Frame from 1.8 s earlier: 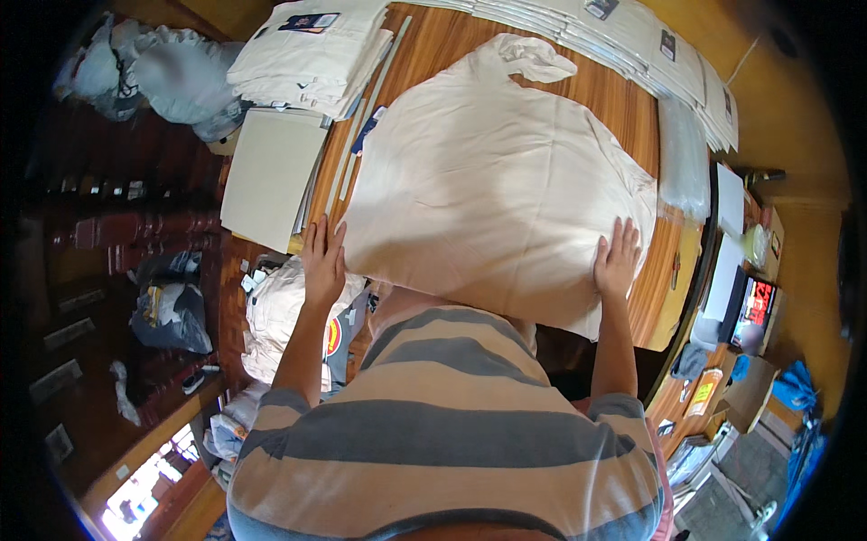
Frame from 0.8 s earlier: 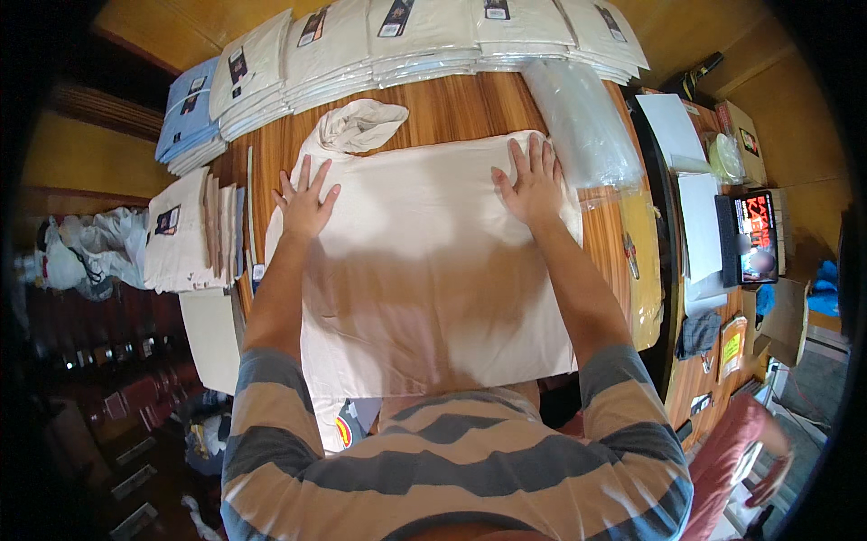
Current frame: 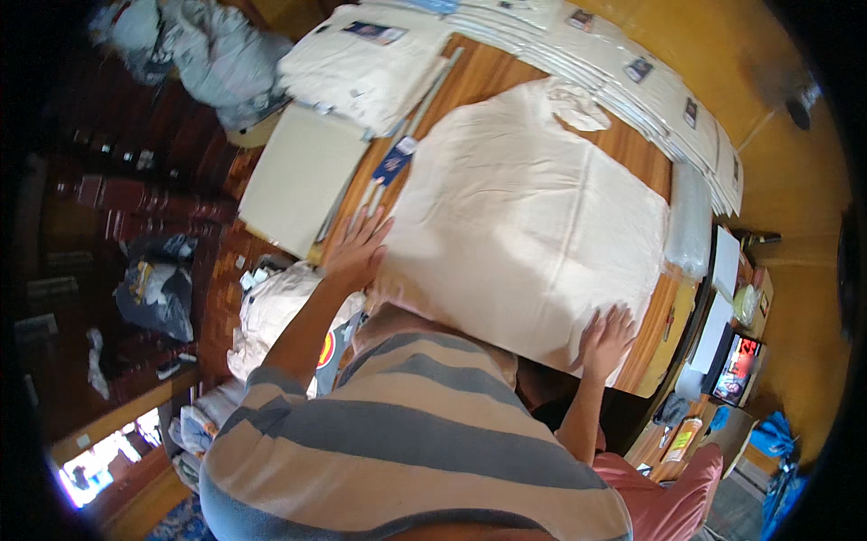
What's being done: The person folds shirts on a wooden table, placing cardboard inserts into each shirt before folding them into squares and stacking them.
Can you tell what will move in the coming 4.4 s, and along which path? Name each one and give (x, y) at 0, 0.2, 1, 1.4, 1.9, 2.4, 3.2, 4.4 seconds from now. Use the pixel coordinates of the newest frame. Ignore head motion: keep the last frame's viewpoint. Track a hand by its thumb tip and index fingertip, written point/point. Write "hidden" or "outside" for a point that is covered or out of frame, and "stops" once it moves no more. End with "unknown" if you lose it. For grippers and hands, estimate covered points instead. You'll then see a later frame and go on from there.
cream long-sleeved shirt: (522, 223) (522, 223) (522, 223) (522, 223) (522, 223) (522, 223) (522, 223) (528, 257)
cardboard insert sheet: (301, 179) (301, 179) (335, 273) (536, 287) (574, 315) (467, 225) (463, 219) (449, 206)
left hand: (383, 250)/(390, 220) (392, 256)/(390, 219) (278, 258)/(323, 240) (496, 269)/(499, 252) (411, 228)/(413, 193) (396, 261)/(395, 228) (396, 265)/(396, 235) (388, 300)/(388, 295)
right hand: (603, 322)/(618, 308) (487, 260)/(499, 236) (411, 287)/(398, 273) (604, 318)/(596, 306) (607, 338)/(606, 329) (509, 229)/(504, 222) (499, 231)/(515, 251) (585, 391)/(584, 382)

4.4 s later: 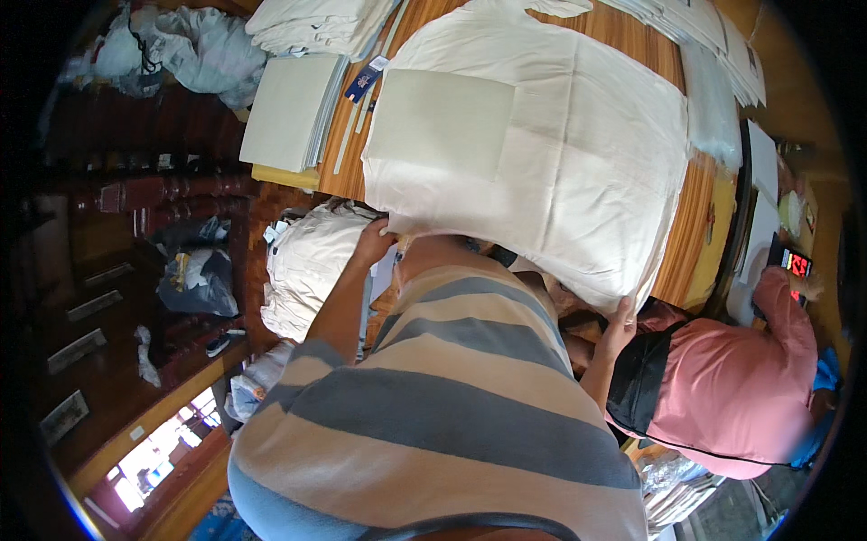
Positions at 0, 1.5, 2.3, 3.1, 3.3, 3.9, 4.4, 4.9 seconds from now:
cream long-sleeved shirt: (535, 156) (532, 105) (558, 101) (499, 107) (493, 112) (504, 109) (511, 125) (513, 115)
left hand: (399, 230)/(400, 225) (489, 99)/(489, 85) (482, 98)/(486, 86) (443, 155)/(445, 135) (337, 172)/(339, 162) (395, 163)/(378, 116) (367, 158)/(370, 128) (398, 158)/(396, 102)
right hand: (627, 299)/(626, 290) (588, 167)/(600, 162) (656, 146)/(665, 143) (542, 159)/(548, 147) (390, 189)/(384, 175) (568, 38)/(578, 41) (629, 222)/(653, 206) (546, 19)/(559, 21)

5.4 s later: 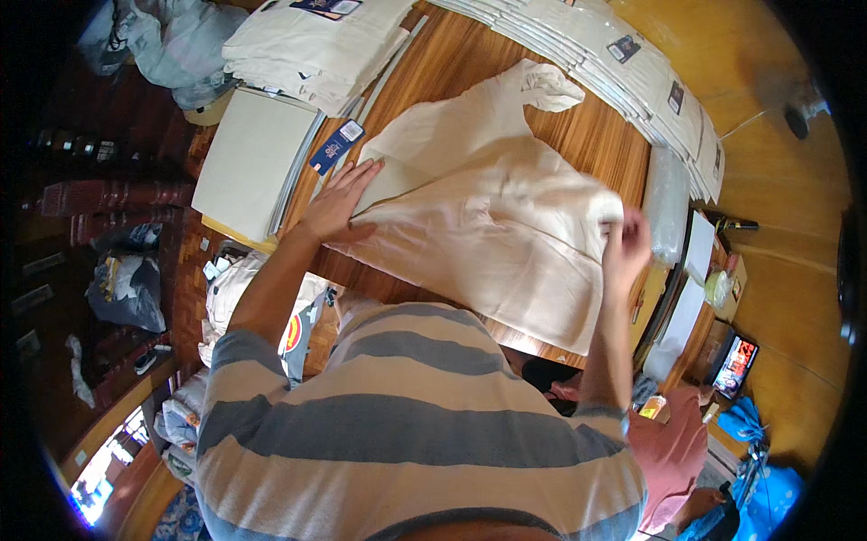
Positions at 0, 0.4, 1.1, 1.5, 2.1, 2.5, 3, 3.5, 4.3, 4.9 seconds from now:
cream long-sleeved shirt: (488, 216) (497, 235) (497, 235) (500, 231) (479, 275) (466, 259) (464, 250) (468, 261) (485, 283) (504, 269)
cardboard insert sheet: (386, 181) (386, 181) (386, 181) hidden hidden hidden hidden hidden hidden (396, 148)
left hand: (368, 227)/(378, 164) (351, 230)/(379, 187) (406, 142)/(385, 121) (436, 137)/(417, 131) (336, 221)/(344, 208) (385, 254)/(389, 192) (389, 257)/(390, 192) (395, 257)/(399, 186) (390, 216)/(396, 195) (449, 229)/(474, 200)
right hand: (611, 213)/(613, 209) (556, 320)/(573, 303) (604, 279)/(616, 270) (608, 270)/(617, 267) (589, 356)/(599, 343) (520, 157)/(534, 153) (578, 151)/(572, 135) (512, 204)/(530, 193) (554, 310)/(561, 311) (545, 294)/(572, 279)

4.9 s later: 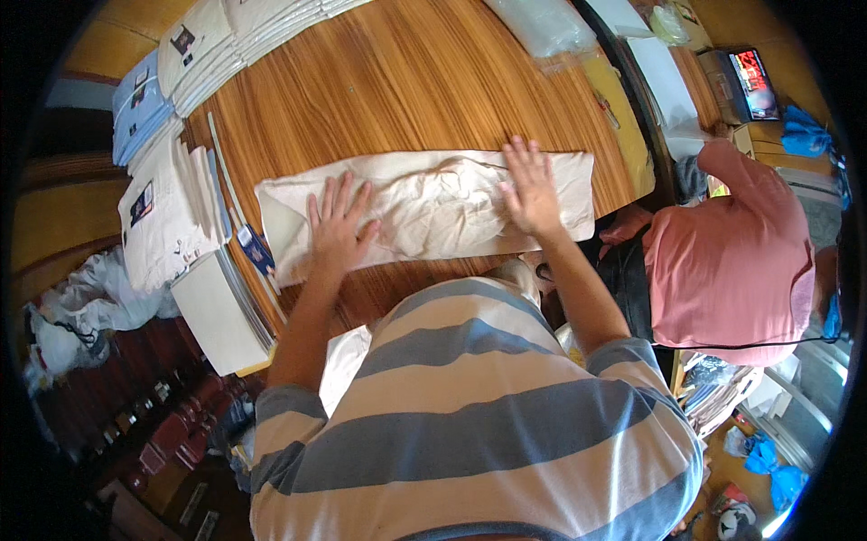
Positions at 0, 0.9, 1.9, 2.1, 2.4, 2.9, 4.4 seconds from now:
cream long-sleeved shirt: (431, 210) (404, 144) (369, 139) (372, 139) (415, 178) (440, 188) (435, 137)
cardboard insert sheet: (278, 219) (271, 86) (288, 94) (295, 88) (347, 101) (370, 101) hidden
left hand: (376, 220)/(368, 183) (526, 249)/(538, 216) (395, 169)/(362, 145) (433, 195)/(417, 150) (458, 293)/(464, 215) (476, 282)/(490, 233) (457, 143)/(440, 133)
right hand: (502, 183)/(512, 147) (555, 225)/(546, 184) (404, 105)/(415, 87) (416, 116)/(433, 103) (470, 169)/(481, 151) (557, 251)/(515, 217) (516, 111)/(524, 101)

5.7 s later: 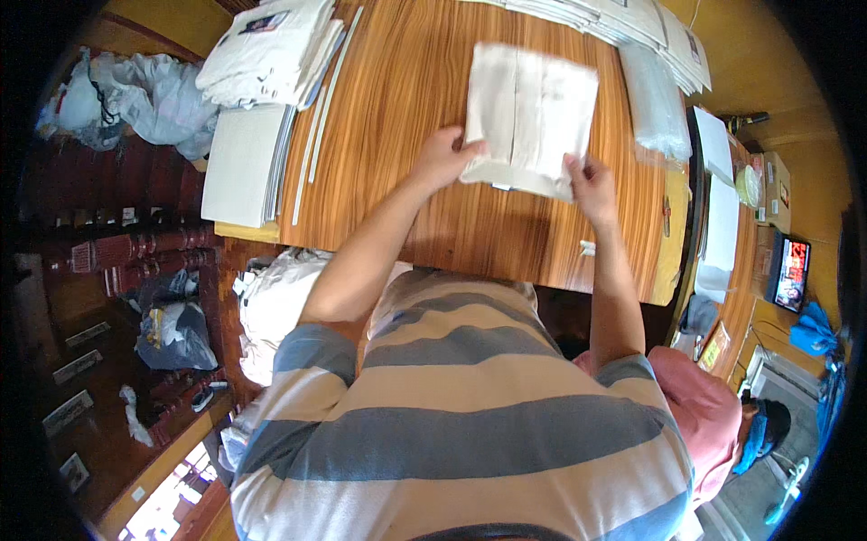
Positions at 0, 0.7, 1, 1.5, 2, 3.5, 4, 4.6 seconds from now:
cream long-sleeved shirt: (528, 119) (506, 184) (504, 192) (495, 205) (491, 202) (486, 200) (487, 209) (500, 219)
cardboard insert sheet: (515, 177) (472, 243) (472, 246) (470, 261) (463, 258) hidden hidden hidden
left hand: (487, 149)/(475, 147) (442, 222)/(436, 220) (441, 216)/(438, 214) (436, 243)/(434, 238) (434, 243)/(415, 246) (474, 256)/(491, 209) (423, 265)/(452, 246) (431, 268)/(442, 255)
right hand: (566, 162)/(568, 177) (529, 235)/(538, 241) (522, 252)/(530, 259) (523, 272)/(528, 270) (515, 274)/(524, 274) (485, 228)/(495, 195) (519, 290)/(506, 256) (536, 282)/(524, 265)

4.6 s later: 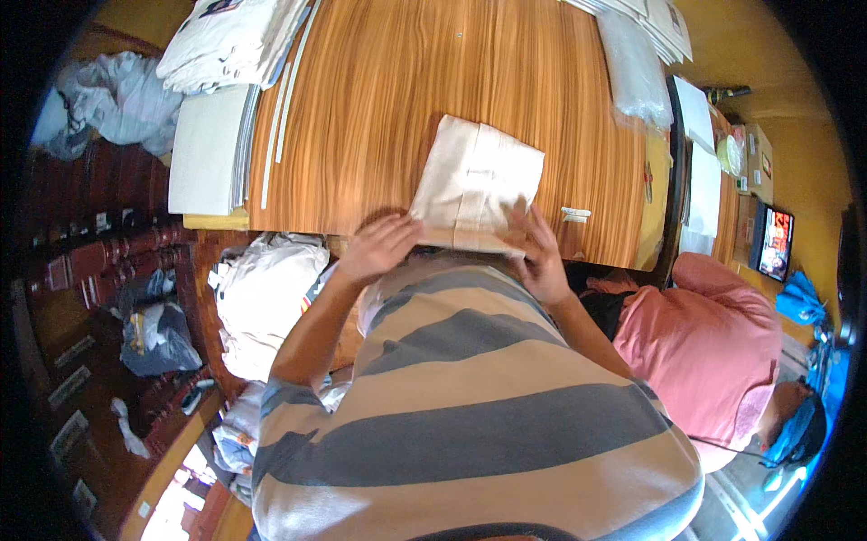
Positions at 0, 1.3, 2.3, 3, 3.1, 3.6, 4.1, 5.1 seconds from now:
cream long-sleeved shirt: (477, 187) (432, 156) (247, 28) (235, 44) stops
cream long-sleeved shirt: (268, 298) (268, 298) (268, 298) (268, 298) (268, 298) (226, 351) (262, 432) (235, 433)
left hand: (407, 243)/(418, 228) (399, 131)/(387, 124) (165, 38)/(172, 44) (365, 357)/(363, 357) (374, 361)/(372, 360) (314, 413)/(309, 412) (302, 465)/(291, 461) (268, 450)/(261, 449)
right hand: (518, 251)/(505, 233) (486, 179)/(488, 182) outside (316, 260)/(316, 261) (317, 246)/(318, 242) (252, 291)/(257, 286) (294, 459)/(295, 449) (273, 457)/(255, 438)

